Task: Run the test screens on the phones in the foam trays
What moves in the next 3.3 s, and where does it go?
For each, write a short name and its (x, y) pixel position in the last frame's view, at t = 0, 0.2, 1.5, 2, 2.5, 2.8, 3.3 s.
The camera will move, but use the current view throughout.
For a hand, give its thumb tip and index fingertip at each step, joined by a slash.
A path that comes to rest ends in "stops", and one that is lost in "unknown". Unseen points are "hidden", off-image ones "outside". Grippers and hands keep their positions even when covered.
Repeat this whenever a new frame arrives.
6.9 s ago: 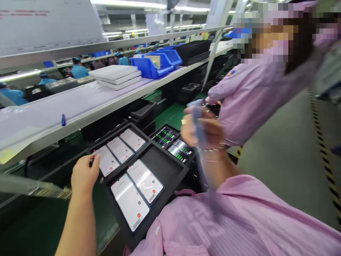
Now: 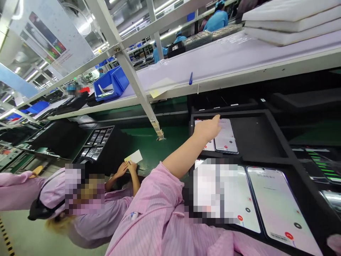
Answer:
left hand: (219, 126)/(218, 116) (218, 119)/(217, 114) (217, 146)/(210, 134) (223, 147)/(214, 137) (220, 219)/(221, 198) (219, 210)/(218, 188) (213, 165)/(203, 150)

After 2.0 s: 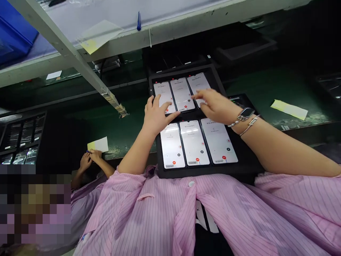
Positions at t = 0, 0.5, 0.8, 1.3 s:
left hand: (178, 111)/(170, 103) (183, 171)/(182, 155) (181, 165)/(179, 148) (173, 129)/(162, 119)
right hand: (202, 103)/(192, 98) (220, 159)/(205, 155) (246, 154)/(238, 155) (242, 134)/(233, 126)

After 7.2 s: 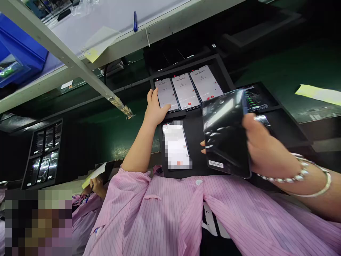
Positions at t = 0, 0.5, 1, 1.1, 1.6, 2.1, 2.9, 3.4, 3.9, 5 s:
smartphone 2: (226, 134) (202, 142) stops
left hand: (168, 106)/(160, 87) (170, 105)/(163, 89) (165, 101)/(159, 90) (164, 101)/(159, 91) (182, 175)/(183, 162) (180, 170)/(186, 161) (176, 145)/(169, 124) (175, 122)/(166, 110) (169, 122)/(162, 108) (167, 158)/(160, 140)
right hand: (212, 124)/(196, 136) (218, 109)/(215, 90) (199, 110)/(189, 105) (199, 110)/(189, 105) (224, 172)/(216, 164) (221, 167)/(209, 161) (238, 131)/(230, 116) (193, 115)/(187, 100) (196, 115)/(191, 96) (234, 153)/(230, 135)

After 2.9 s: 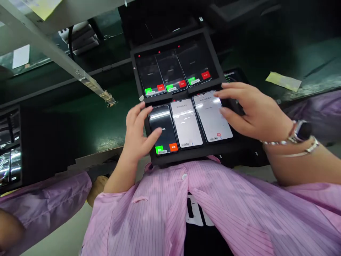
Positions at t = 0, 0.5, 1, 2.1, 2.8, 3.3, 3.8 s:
left hand: (160, 130)/(153, 108) (159, 108)/(150, 95) (153, 107)/(145, 93) (153, 146)/(144, 128) (142, 142)/(138, 129) (142, 142)/(140, 128) (160, 143)/(145, 124)
right hand: (220, 112)/(212, 98) (178, 99)/(171, 82) (181, 98)/(175, 77) (215, 135)/(211, 118) (221, 119)/(217, 106) (229, 120)/(226, 104) (201, 95)/(194, 85)

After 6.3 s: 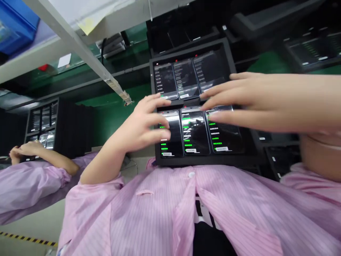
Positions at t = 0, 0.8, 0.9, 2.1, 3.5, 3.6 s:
left hand: (174, 133)/(168, 126) (170, 138)/(166, 117) (171, 148)/(165, 121) (168, 144)/(161, 120) (164, 96)/(160, 82) (162, 94)/(159, 82)

